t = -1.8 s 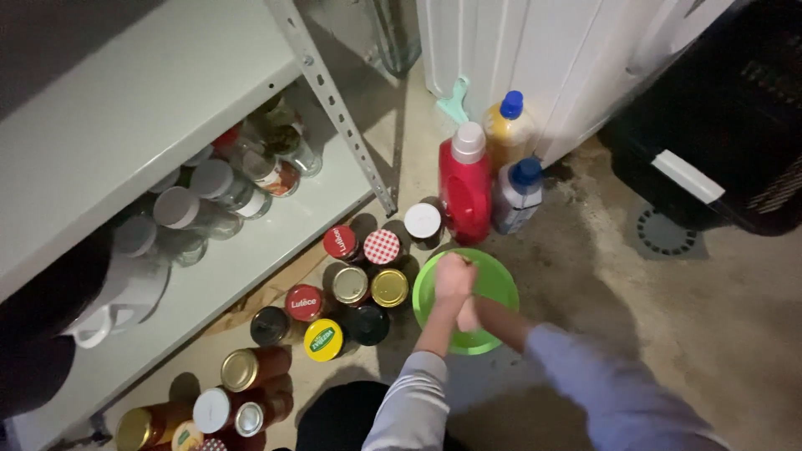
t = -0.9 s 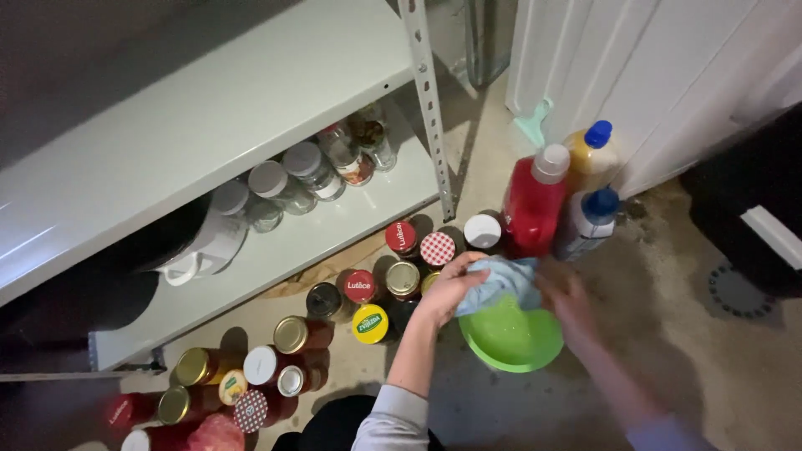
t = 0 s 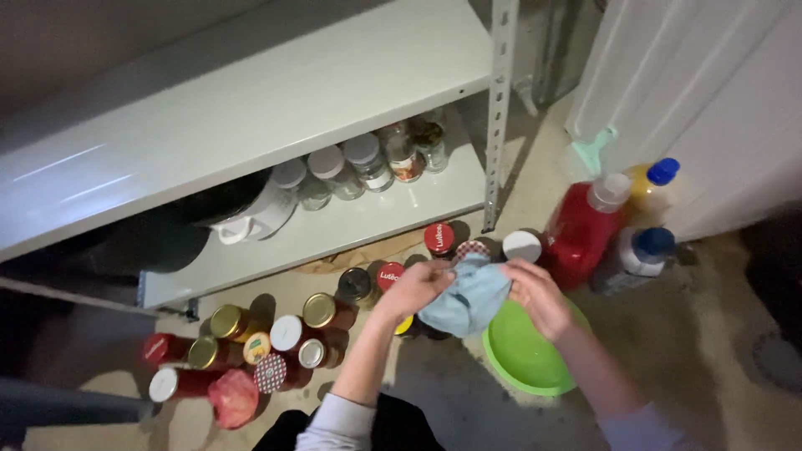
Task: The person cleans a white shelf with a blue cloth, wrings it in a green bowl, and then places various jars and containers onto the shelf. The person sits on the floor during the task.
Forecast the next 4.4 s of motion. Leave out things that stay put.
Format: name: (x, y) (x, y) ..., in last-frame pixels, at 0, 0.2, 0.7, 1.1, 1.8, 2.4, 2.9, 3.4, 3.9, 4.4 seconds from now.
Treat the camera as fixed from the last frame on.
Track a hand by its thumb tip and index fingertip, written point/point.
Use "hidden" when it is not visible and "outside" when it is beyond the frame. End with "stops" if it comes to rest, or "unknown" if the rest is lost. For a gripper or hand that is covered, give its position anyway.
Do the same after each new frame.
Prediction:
light blue cloth: (467, 298) (443, 284) (409, 261) (350, 263) (329, 244) (428, 32) (432, 48) (404, 2) outside (191, 52)
left hand: (453, 278)/(453, 268) (411, 285)/(398, 255) (334, 262)/(336, 256) (331, 238)/(345, 245) (296, 209)/(315, 200) (222, 183)/(239, 186) (163, 154)/(166, 146) (139, 153)/(136, 153) (139, 152)/(141, 157) (132, 144)/(138, 148)
right hand: (502, 266)/(497, 267) (489, 248)/(500, 237) (461, 241)/(464, 231) (335, 238)/(354, 223) (357, 232)/(324, 233) outside (413, 50)/(450, 36) outside outside (180, 63)/(200, 49)

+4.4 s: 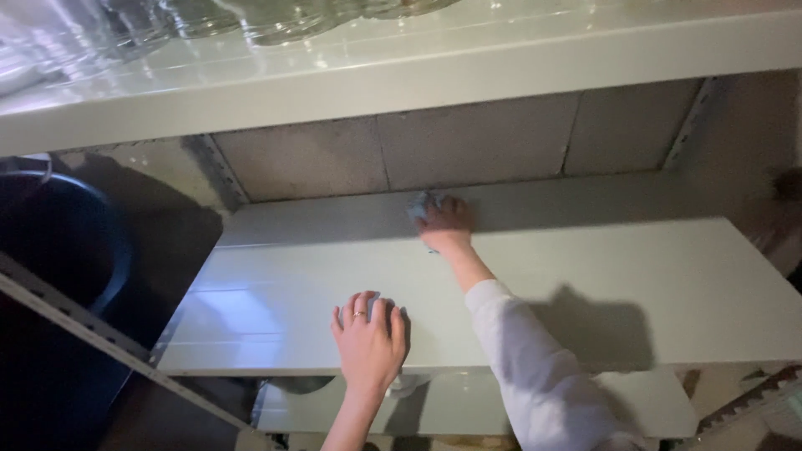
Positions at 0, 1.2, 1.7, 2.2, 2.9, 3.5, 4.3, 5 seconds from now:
light blue cloth: (426, 208) (745, 255) (530, 269) (376, 308) (716, 334) (745, 304) (447, 216) (328, 203)
left hand: (396, 311)/(390, 310) (391, 317)/(380, 306) (392, 315)/(382, 298) (365, 316)/(360, 295) (379, 316)/(372, 303) (315, 319)/(314, 307) (219, 327)/(212, 311) (224, 322)/(213, 299)
right hand: (417, 217)/(431, 204) (728, 262)/(757, 256) (499, 287)/(520, 266) (365, 362)/(371, 332) (704, 349)/(713, 317) (713, 311)/(749, 297) (432, 219)/(443, 210) (309, 212)/(322, 207)

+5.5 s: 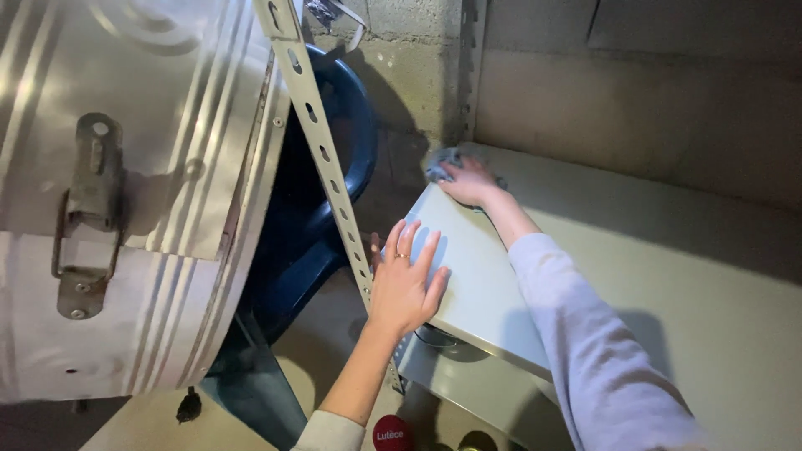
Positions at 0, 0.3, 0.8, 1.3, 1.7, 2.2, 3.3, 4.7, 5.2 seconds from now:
light blue cloth: (446, 164) (433, 194) (587, 243) (707, 309) (473, 245) (433, 246) (500, 312) outside outside
left hand: (445, 269)/(440, 235) (448, 272)/(441, 236) (442, 272)/(435, 241) (439, 267)/(436, 238) (440, 265)/(430, 234) (423, 261)/(427, 236) (561, 347)/(559, 323) outside outside
right hand: (436, 181)/(439, 164) (438, 215)/(432, 198) (587, 273)/(585, 249) (655, 333)/(688, 310) (444, 266)/(453, 237) (402, 277)/(395, 255) (516, 373)/(509, 333) outside outside

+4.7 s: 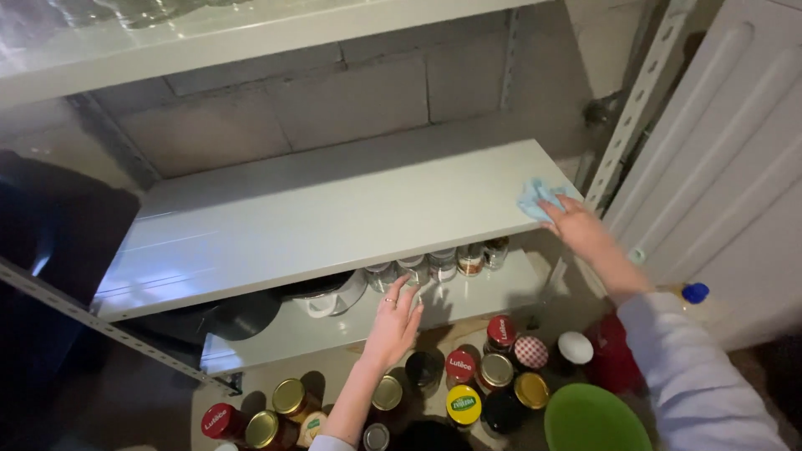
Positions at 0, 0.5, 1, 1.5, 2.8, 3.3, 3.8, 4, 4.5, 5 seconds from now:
light blue cloth: (540, 199) (549, 228) (440, 254) (342, 274) (495, 238) (363, 269) (220, 299) (171, 312) (142, 322) (252, 374)
left hand: (420, 308)/(419, 287) (400, 330)/(401, 314) (366, 338)/(371, 323) (319, 341)/(321, 328) (329, 337)/(333, 328) (274, 344)/(274, 334) (211, 379)/(214, 369) (189, 394)/(191, 386) (162, 412)/(167, 402) (165, 409)/(172, 399)
right hand: (543, 225)/(539, 202) (536, 233)/(554, 213) (421, 268)/(438, 240) (327, 292)/(333, 260) (480, 239)/(502, 222) (339, 280)/(355, 253) (200, 316)/(205, 285) (150, 324)/(155, 294) (151, 344)/(144, 333) (226, 383)/(223, 349)

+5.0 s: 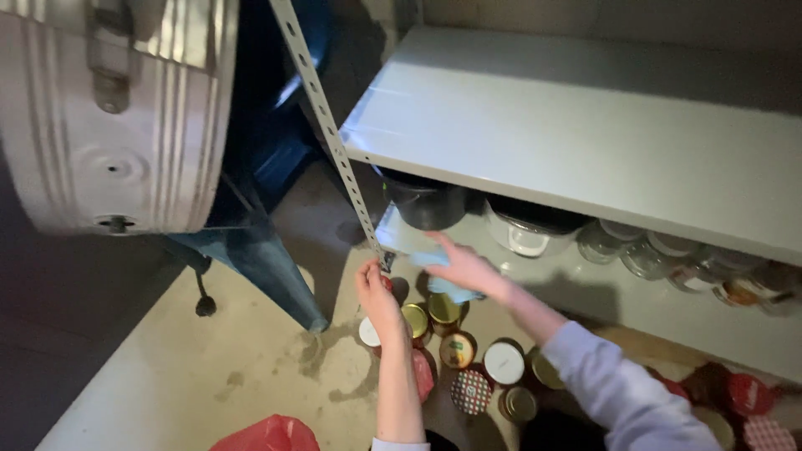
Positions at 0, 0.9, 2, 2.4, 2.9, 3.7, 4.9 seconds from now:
light blue cloth: (445, 276) (482, 318) (525, 333) stops
left hand: (370, 268)/(375, 260) (434, 263)/(438, 260) (568, 320)/(571, 320) (594, 334)/(591, 333) (565, 339)/(563, 339) (663, 339)/(657, 331) outside
right hand: (422, 271)/(424, 235) (490, 325)/(485, 306) outside outside outside outside outside

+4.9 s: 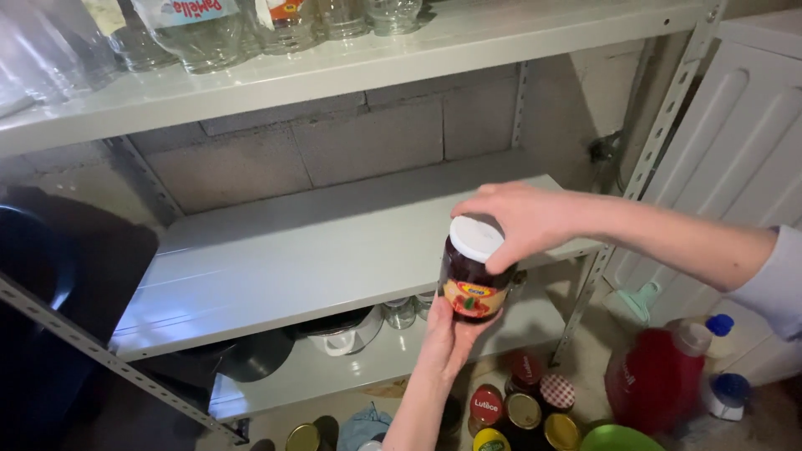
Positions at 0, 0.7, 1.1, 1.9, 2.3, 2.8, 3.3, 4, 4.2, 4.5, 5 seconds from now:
dark jar with white lid and colorful label: (474, 272) (507, 162) (502, 143) (501, 139) (502, 133) (508, 134) (508, 134) hidden hidden hidden hidden
jar with plain gold lid: (560, 432) (560, 432) (560, 432) (560, 432) (560, 432) (560, 432) (560, 432) (560, 432) (551, 427) (552, 426) (563, 409)
left hand: (440, 293)/(455, 267) (438, 247)/(424, 233) (446, 248)/(427, 234) (450, 254)/(428, 233) (454, 249)/(430, 231) (452, 251)/(432, 235) (473, 326)/(466, 306) outside/(506, 448) outside/(510, 443) outside/(505, 446) outside/(499, 436)
right hand: (491, 273)/(453, 215) (505, 158)/(495, 125) (499, 145)/(492, 113) (508, 131)/(495, 112) (491, 109)/(502, 95) (521, 161)/(519, 142) (570, 303)/(568, 278) outside/(548, 406) outside/(542, 406) (564, 444)/(544, 406) (566, 436)/(558, 385)

